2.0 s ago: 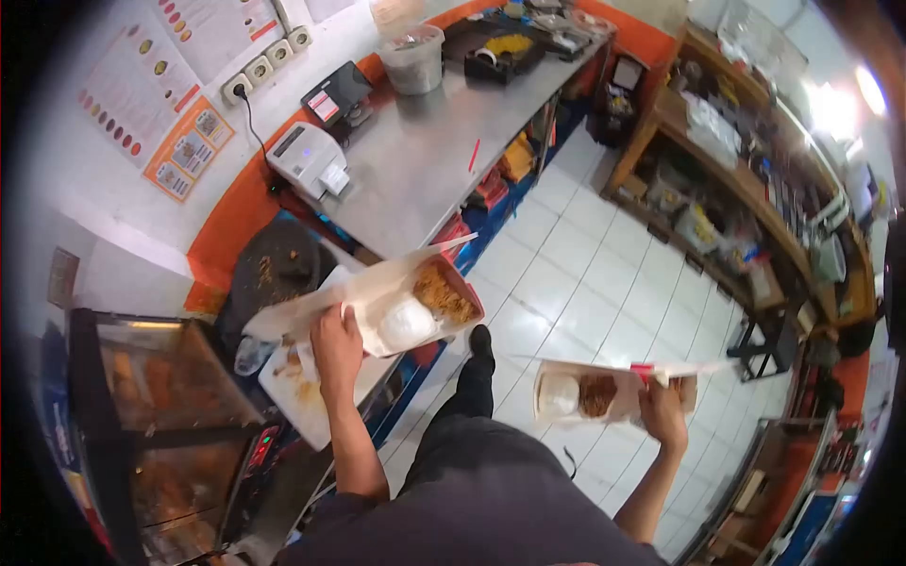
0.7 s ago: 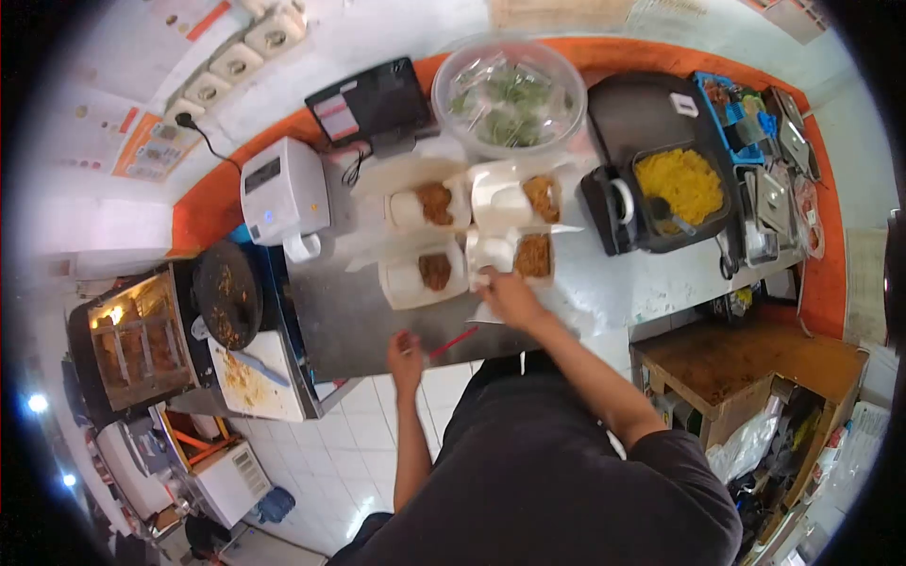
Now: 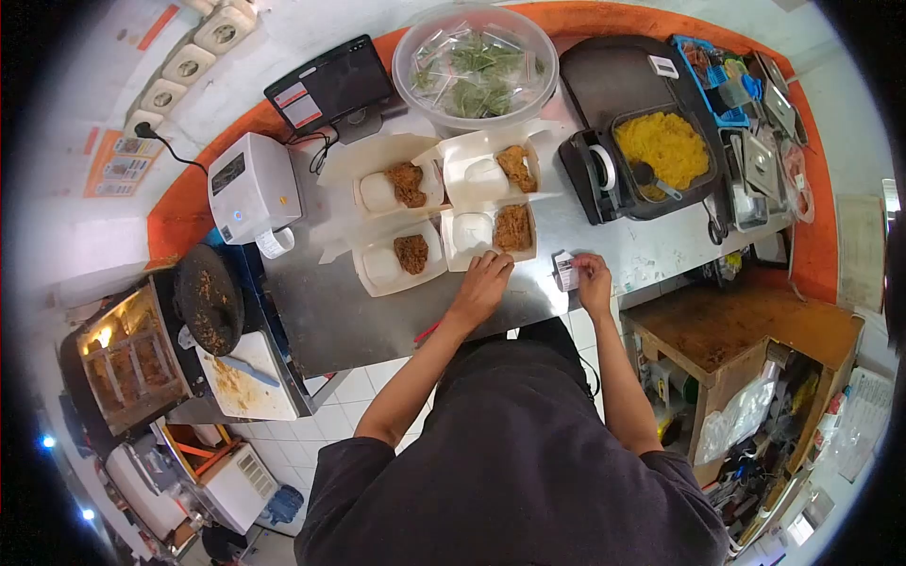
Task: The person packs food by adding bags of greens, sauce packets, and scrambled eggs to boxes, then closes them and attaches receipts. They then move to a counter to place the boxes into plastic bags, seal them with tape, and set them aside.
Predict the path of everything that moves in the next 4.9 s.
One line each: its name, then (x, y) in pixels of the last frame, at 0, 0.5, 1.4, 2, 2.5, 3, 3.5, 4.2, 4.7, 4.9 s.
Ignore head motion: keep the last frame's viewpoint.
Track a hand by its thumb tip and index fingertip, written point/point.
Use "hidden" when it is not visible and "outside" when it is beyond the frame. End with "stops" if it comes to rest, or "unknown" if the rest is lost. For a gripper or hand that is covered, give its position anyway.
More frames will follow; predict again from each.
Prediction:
white paper receipt: (565, 270) (548, 260) stops
small clear bag of greens: hidden hidden (461, 94) (446, 98) (492, 165) stops
small clear bag of greens: hidden hidden hidden (447, 96) (355, 244) (434, 245) (458, 247) (494, 250) stops
small clear bag of greens: hidden hidden hidden (446, 98) (356, 245) (357, 273) (406, 235) (407, 197) stops
small clear bag of greens: hidden hidden hidden (447, 96) (351, 242) (348, 270) (358, 245) (412, 251) stops
left hand: (502, 281)/(509, 268) (507, 278)/(514, 263) (476, 65)/(478, 42) (445, 68)/(434, 62) (355, 223)/(323, 227) (343, 251)/(320, 265) (341, 217)/(328, 237) (476, 245)/(470, 218) (579, 249)/(567, 257) (626, 284)/(618, 281)
right hand: (578, 264)/(574, 262) (559, 253)/(554, 240) (580, 272)/(581, 271) (588, 168)/(581, 163) (490, 153)/(500, 139) (405, 232)/(405, 225) (389, 231)/(388, 213) (609, 191)/(606, 180) (785, 153)/(779, 153) (774, 117)/(772, 115)

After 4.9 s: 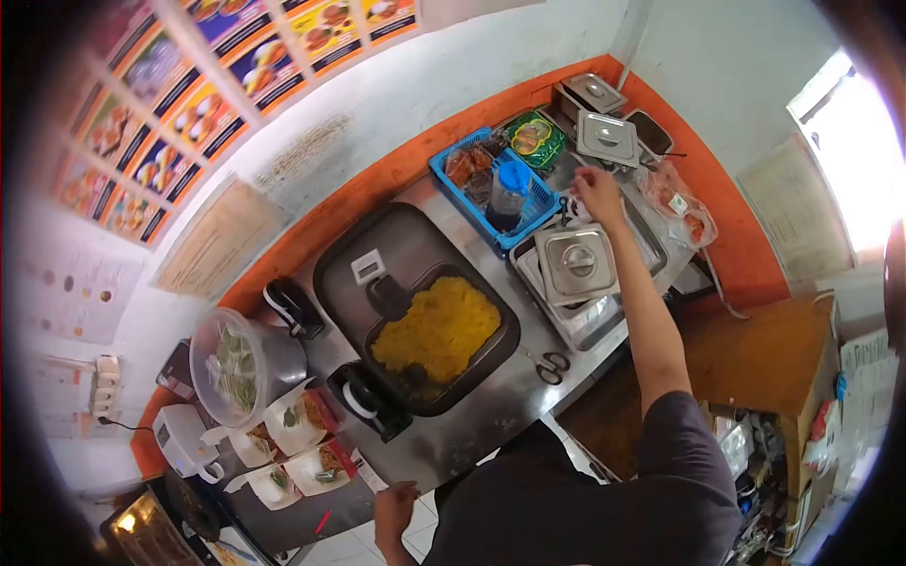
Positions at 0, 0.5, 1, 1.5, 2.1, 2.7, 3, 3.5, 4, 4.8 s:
orange and green sauce packet: hidden hidden hidden hidden (552, 105) (522, 220) (511, 261) (405, 406) (339, 451) (318, 458)
orange and green sauce packet: hidden hidden hidden hidden (555, 101) (520, 219) (494, 278) (388, 427) (324, 470) (307, 485)
orange and green sauce packet: hidden hidden hidden hidden (549, 114) (505, 235) (470, 282) (396, 415) (319, 466) (310, 481)
orange and green sauce packet: hidden hidden hidden hidden (558, 101) (526, 215) (464, 303) (345, 477) (276, 519) (262, 522)
left hand: (413, 492)/(412, 486) (423, 499)/(403, 490) (409, 518)/(400, 506) (412, 504)/(400, 494) (387, 488)/(378, 479) (537, 233)/(509, 202) (452, 304)/(445, 297) (333, 483)/(339, 467) (282, 525)/(279, 525) (264, 520)/(263, 520)
right hand: (577, 179)/(577, 174) (536, 126)/(538, 121) (531, 135)/(529, 126) (525, 138)/(525, 127) (562, 101)/(562, 94) (550, 204)/(537, 185) (516, 268)/(505, 258) (364, 461)/(355, 447) (296, 510)/(291, 499) (276, 503)/(272, 495)

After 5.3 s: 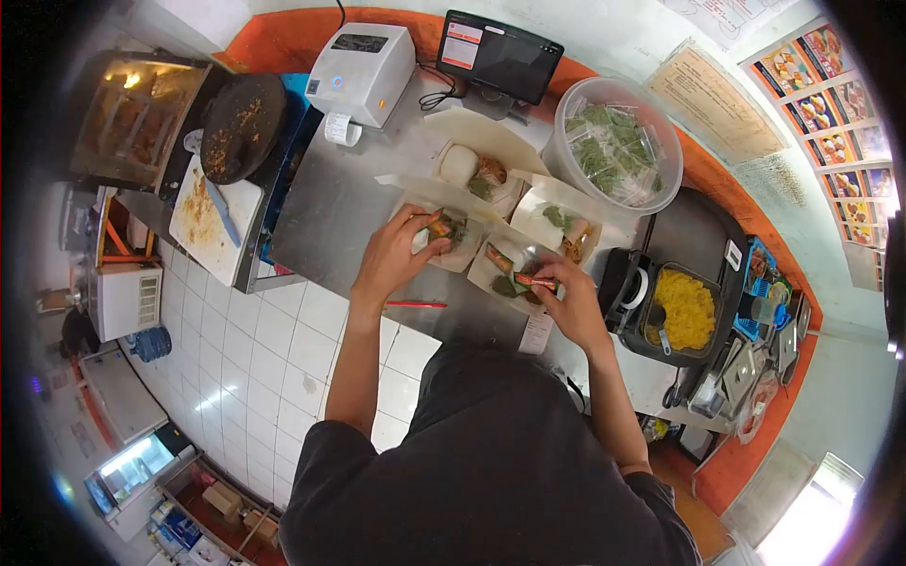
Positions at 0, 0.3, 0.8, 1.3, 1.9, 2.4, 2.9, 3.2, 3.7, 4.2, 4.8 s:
orange and green sauce packet: (538, 282) (573, 217) (557, 208) stops
orange and green sauce packet: (440, 226) (468, 152) (484, 177) stops
black mesh food cover: (689, 275) (689, 275) (689, 275) (742, 281) (766, 215) stops
metal serving scoop: (658, 320) (658, 320) (658, 320) (658, 320) (658, 320) (678, 294) (687, 253) (667, 276) (692, 300) (578, 302) (632, 294)
left hand: (442, 236)/(435, 222) (455, 179)/(462, 164) (476, 251)/(481, 236) (529, 317)/(535, 302) (642, 351)/(642, 332) (665, 327)/(660, 312) (667, 333)/(654, 301) (665, 338)/(662, 307) (658, 358)/(660, 335) (563, 389)/(571, 370) (563, 398)/(573, 379)
right hand: (538, 284)/(541, 272) (600, 239)/(607, 225) (635, 373)/(627, 364) (741, 371)/(740, 352) (676, 358)/(679, 342) (697, 319)/(694, 321) (690, 275)/(690, 267) (673, 294)/(671, 291) (700, 316)/(696, 316) (606, 325)/(601, 321) (638, 326)/(634, 320)

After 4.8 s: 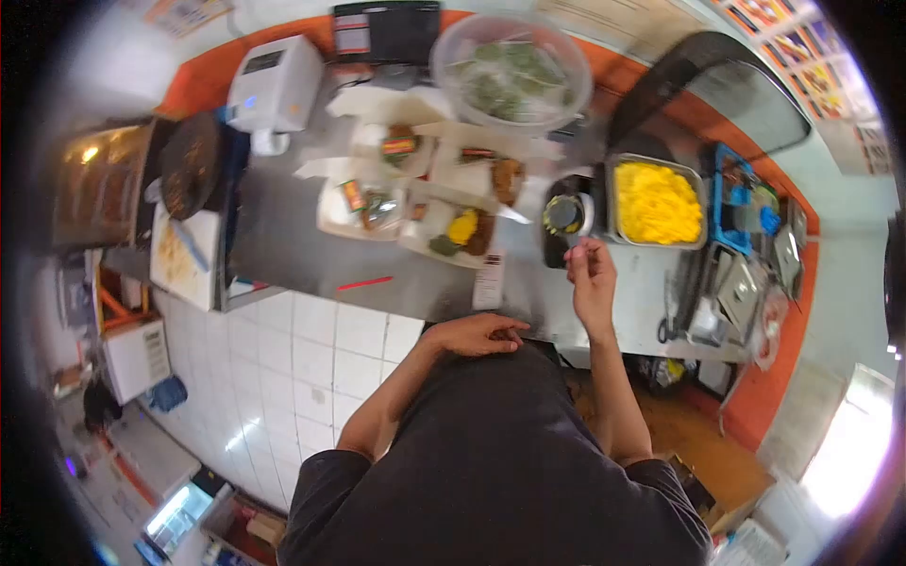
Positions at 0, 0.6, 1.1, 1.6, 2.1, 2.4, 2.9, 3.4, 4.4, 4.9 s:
metal serving scoop: (565, 216) (624, 200) (649, 218) (530, 174) (582, 173) (669, 183) (622, 205) (650, 212) (425, 154) (589, 180)
left hand: (517, 346)/(529, 324) (639, 265)/(621, 235) (636, 278)/(634, 253) (525, 326)/(542, 299) (557, 331)/(573, 303) (637, 288)/(628, 255) (637, 261)/(635, 232) (631, 275)/(624, 249) (409, 255)/(414, 217) (557, 345)/(572, 312)
right hand: (577, 248)/(574, 244) (634, 220)/(629, 213) (666, 229)/(660, 231) (552, 193)/(553, 185) (600, 199)/(594, 192) (673, 204)/(673, 193) (638, 222)/(631, 217) (668, 230)/(663, 224) (442, 163)/(439, 156) (616, 204)/(605, 197)

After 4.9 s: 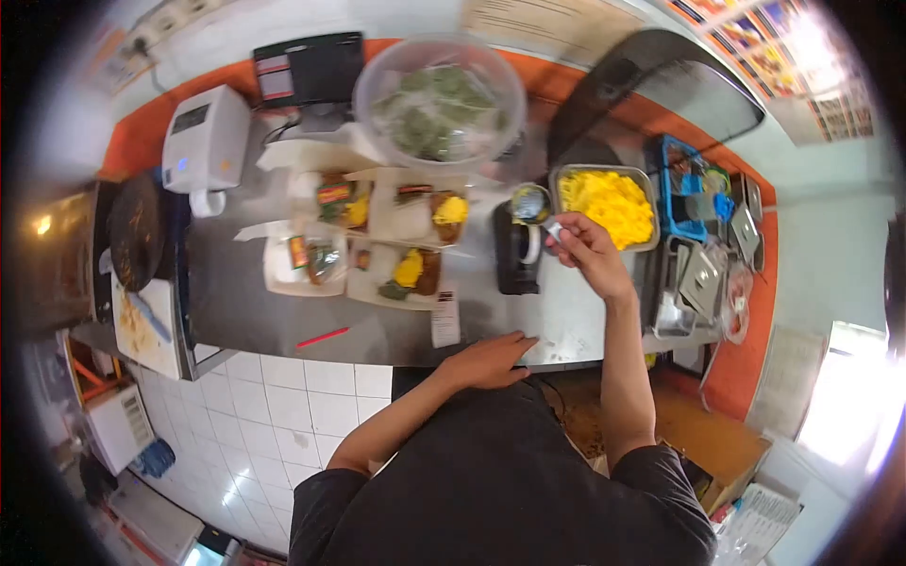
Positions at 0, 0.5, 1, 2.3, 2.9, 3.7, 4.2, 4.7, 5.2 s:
black mesh food cover: (654, 96) (654, 96) (654, 96) (654, 96) (654, 96) (654, 96) (660, 104) (664, 190) (587, 194)
metal serving scoop: (532, 207) (589, 234) (605, 233) (585, 247) (503, 266) (360, 256) (593, 240) (591, 244) (588, 248)
left hand: (522, 377)/(532, 340) (582, 279)/(576, 254) (591, 280)/(580, 249) (588, 289)/(580, 259) (461, 377)/(466, 354) (295, 357)/(297, 331) (659, 170)/(686, 103) (675, 270)/(711, 262) (375, 355)/(374, 347)
right hand: (562, 231)/(550, 224) (592, 253)/(588, 250) (608, 237)/(603, 232) (604, 250)/(598, 246) (537, 269)/(527, 266) (384, 277)/(382, 270) (609, 249)/(614, 241) (771, 288)/(754, 259) (608, 296)/(616, 283)

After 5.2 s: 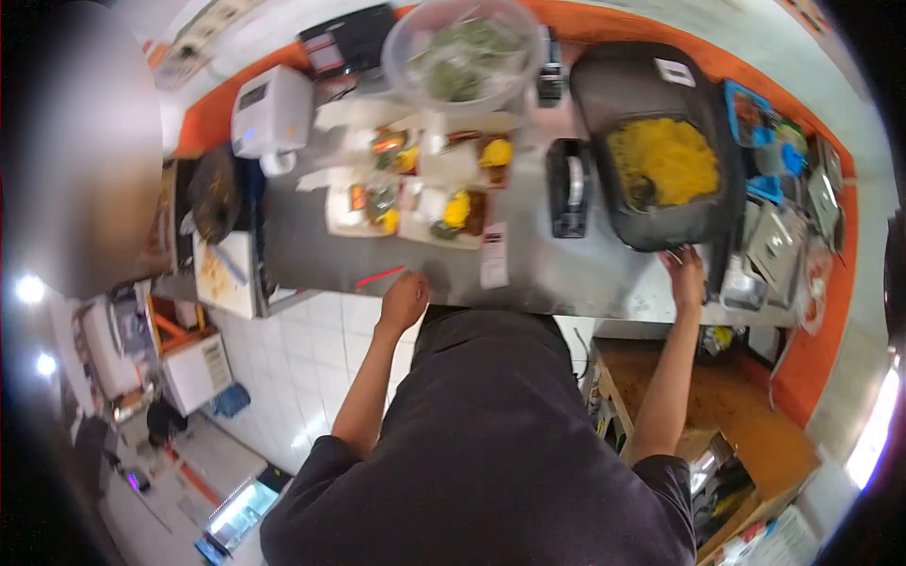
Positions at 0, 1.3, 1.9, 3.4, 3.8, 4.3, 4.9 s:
paper meal box with rice and chicken: (364, 205) (364, 205) (364, 205) (344, 220) (339, 221) (345, 229) (343, 231)
red pen: (378, 276) (513, 287) (508, 286) (474, 264) stops
left hand: (423, 291)/(424, 284) (469, 305)/(485, 289) (463, 304)/(479, 288) (321, 263)/(310, 230) (313, 236)/(308, 209) (314, 255)/(309, 217) (307, 241)/(305, 212)
right hand: (670, 252)/(681, 239) (507, 282)/(504, 275) (500, 285)/(498, 278) (361, 248)/(350, 216) (338, 244)/(353, 217) (346, 252)/(361, 223) (351, 234)/(365, 215)

